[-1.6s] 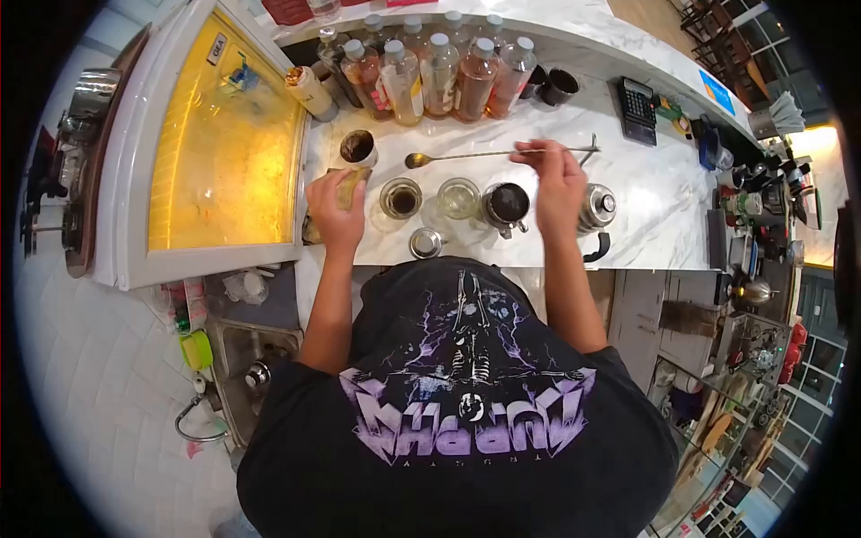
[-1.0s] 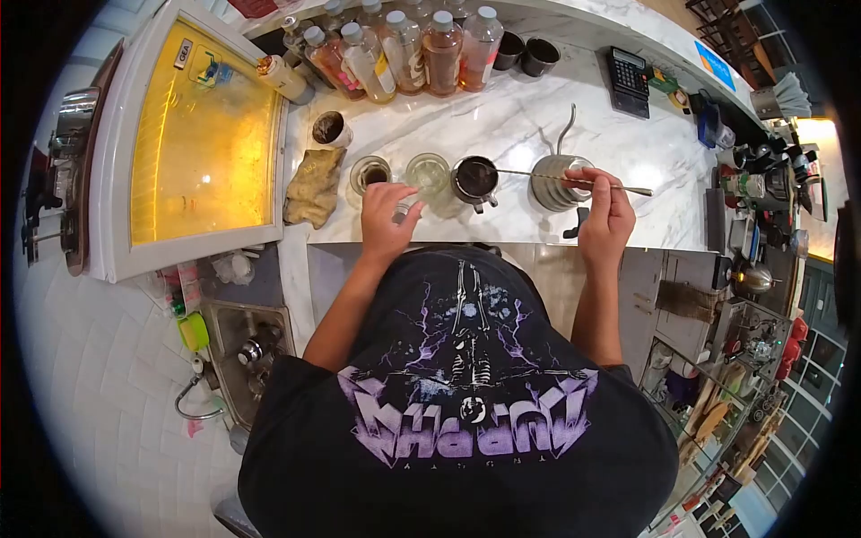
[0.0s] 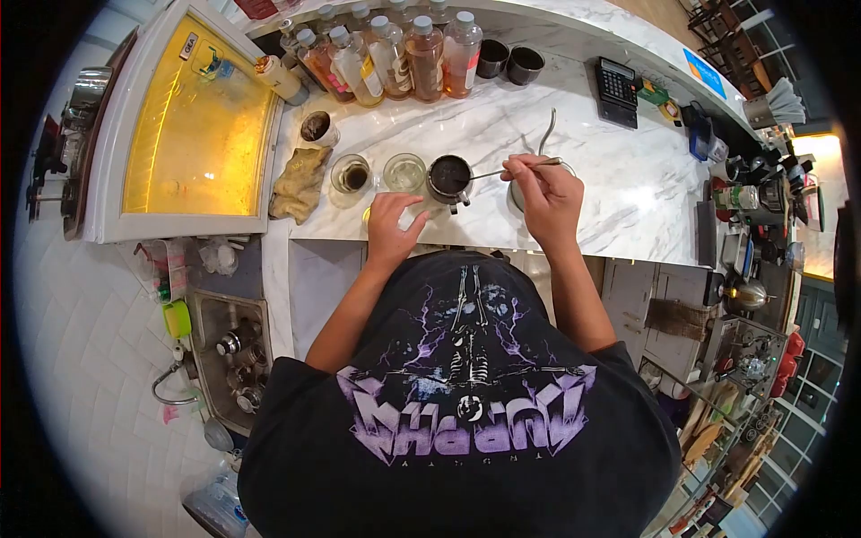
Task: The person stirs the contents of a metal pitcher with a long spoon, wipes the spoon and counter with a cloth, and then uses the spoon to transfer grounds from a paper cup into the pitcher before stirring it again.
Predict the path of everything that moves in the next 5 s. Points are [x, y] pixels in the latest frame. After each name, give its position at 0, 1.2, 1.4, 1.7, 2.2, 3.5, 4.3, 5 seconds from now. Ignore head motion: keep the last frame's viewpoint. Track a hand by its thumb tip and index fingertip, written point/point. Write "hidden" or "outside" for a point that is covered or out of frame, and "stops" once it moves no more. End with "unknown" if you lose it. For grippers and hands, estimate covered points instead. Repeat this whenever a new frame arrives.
long metal bar spoon: [506, 171] [502, 146] [502, 157] [493, 164] [506, 163] [481, 151] [482, 155] [490, 173]
left hand: [424, 215]/[418, 201] [427, 214]/[420, 199] [426, 215]/[418, 200] [426, 214]/[419, 200] [428, 208]/[422, 194] [424, 211]/[419, 197] [425, 212]/[419, 198] [460, 223]/[457, 205]
right hand: [514, 166]/[511, 164] [513, 138]/[518, 132] [511, 147]/[517, 141] [502, 147]/[498, 132] [507, 162]/[506, 154] [487, 145]/[483, 135] [486, 142]/[482, 136] [498, 159]/[496, 153]

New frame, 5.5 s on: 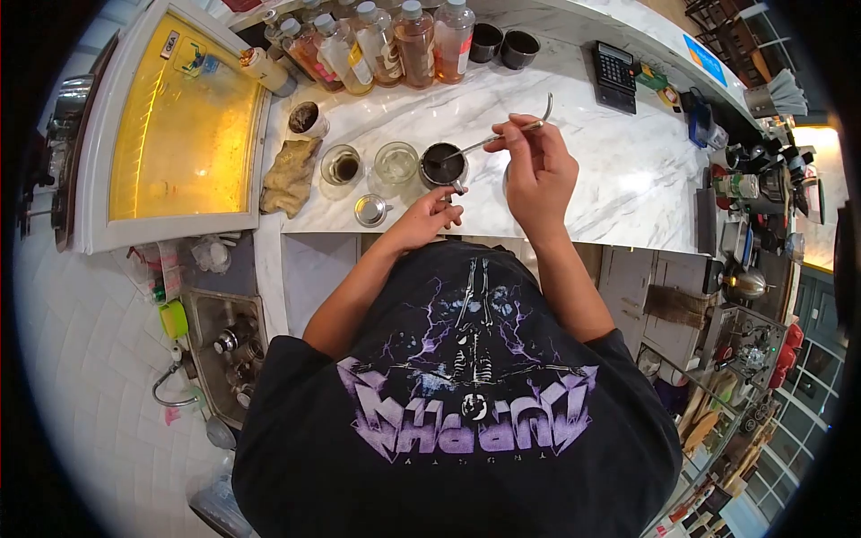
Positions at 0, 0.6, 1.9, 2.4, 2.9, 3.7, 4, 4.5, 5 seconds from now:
long metal bar spoon: [490, 140] [501, 152] [489, 170] [494, 146] [494, 160] [489, 160] [473, 164] [477, 161] [467, 145]
small metal pitcher with coffee grounds: [443, 164] [447, 165] [443, 163] [440, 162] [434, 159] [430, 157] stops
left hand: [459, 211]/[461, 194] [449, 202]/[451, 201] [427, 197]/[423, 190] [428, 198]/[422, 189] [426, 197]/[419, 189] [422, 196]/[416, 189] stops
right hand: [505, 132]/[504, 120] [523, 153]/[529, 143] [497, 160]/[503, 151] [513, 130]/[519, 128] [491, 154]/[489, 150] [495, 153]/[498, 142] [476, 155]/[473, 144] [497, 149]/[495, 136] [482, 142]/[480, 126]

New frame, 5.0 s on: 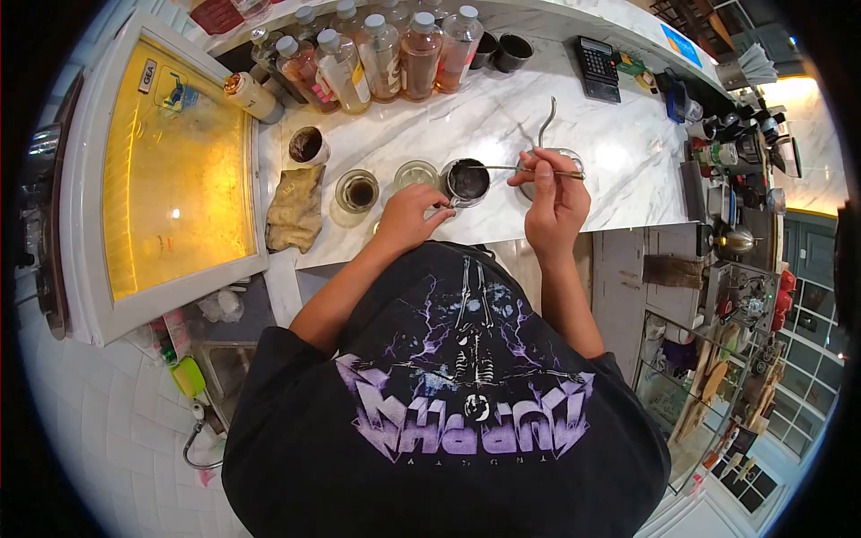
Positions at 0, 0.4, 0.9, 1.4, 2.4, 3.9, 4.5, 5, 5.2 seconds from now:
long metal bar spoon: [522, 169] [529, 184] [521, 182] [533, 185] [537, 177] [532, 167] [535, 187] [534, 167] [539, 176]
right hand: [538, 166]/[531, 150] [555, 179]/[548, 167] [540, 171]/[529, 161] [568, 175]/[561, 164] [573, 171]/[570, 161] [565, 163]/[564, 156] [570, 175]/[571, 175] [565, 161]/[568, 162] [575, 166]/[580, 169]

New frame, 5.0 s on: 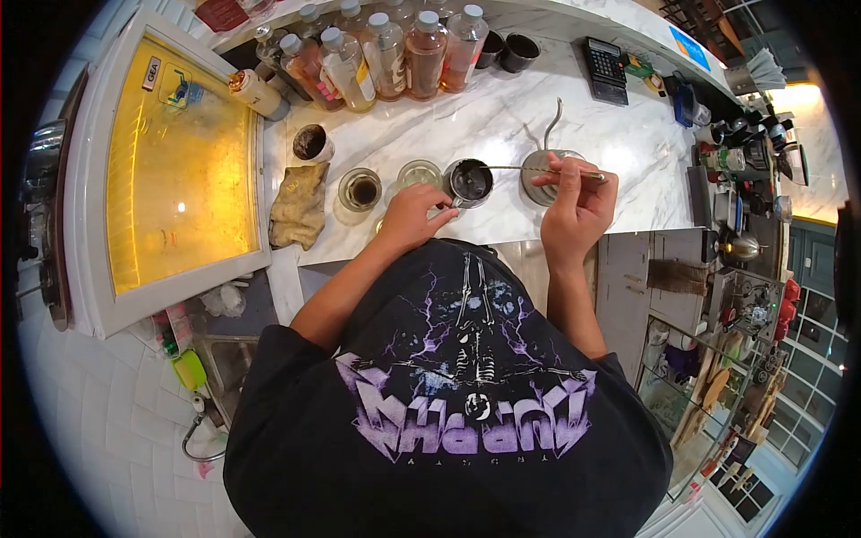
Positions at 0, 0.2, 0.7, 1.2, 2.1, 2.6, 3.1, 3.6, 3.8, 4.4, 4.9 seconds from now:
long metal bar spoon: [535, 169] [541, 179] [530, 184] [536, 180] [537, 176] [539, 193] [543, 161] [552, 191] [551, 183] [531, 160] [533, 145]
right hand: [567, 163]/[570, 165] [577, 169]/[583, 173] [552, 171]/[557, 169] [568, 172]/[578, 167] [572, 168]/[577, 158] [555, 173]/[558, 163] [572, 147]/[573, 145] [559, 177]/[563, 177] [565, 162]/[565, 163] [520, 165]/[515, 160] [533, 138]/[532, 132]

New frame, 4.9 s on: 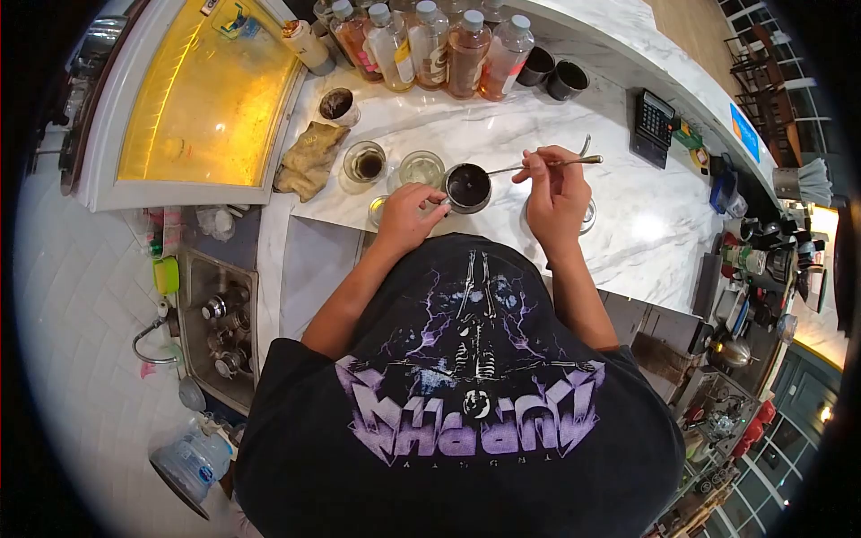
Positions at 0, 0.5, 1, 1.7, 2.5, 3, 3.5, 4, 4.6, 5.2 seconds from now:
long metal bar spoon: [530, 165] [512, 176] [532, 167] [517, 163] [546, 177] [528, 178] [526, 188] [528, 168] [504, 190] [525, 201]
right hand: [531, 158]/[534, 152] [497, 170]/[493, 165] [535, 156]/[532, 146] [511, 148]/[509, 134] [561, 164]/[564, 148] [525, 168]/[529, 150] [523, 177]/[528, 159] [535, 151]/[535, 133] [499, 184]/[500, 163] [525, 195]/[516, 179]

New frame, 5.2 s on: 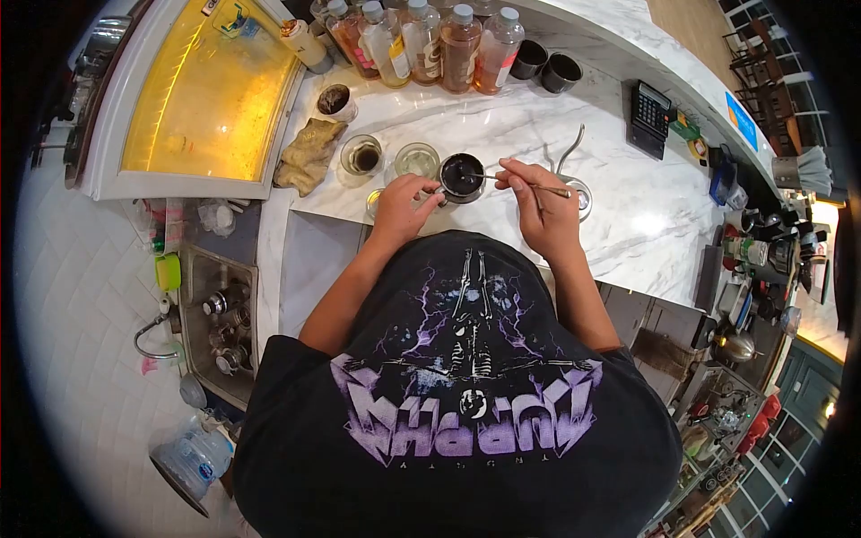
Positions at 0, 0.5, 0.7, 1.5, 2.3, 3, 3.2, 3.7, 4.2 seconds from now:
long metal bar spoon: [515, 183] [516, 178] [516, 184] [503, 193] [495, 191] [499, 195] [498, 201] [495, 207] [488, 203]
right hand: [514, 177]/[505, 162] [511, 173]/[506, 161] [512, 180]/[510, 167] [501, 184]/[503, 174] [503, 184]/[501, 170] [506, 189]/[504, 176] [504, 193]/[503, 180] [497, 199]/[498, 186] [487, 194]/[487, 182]

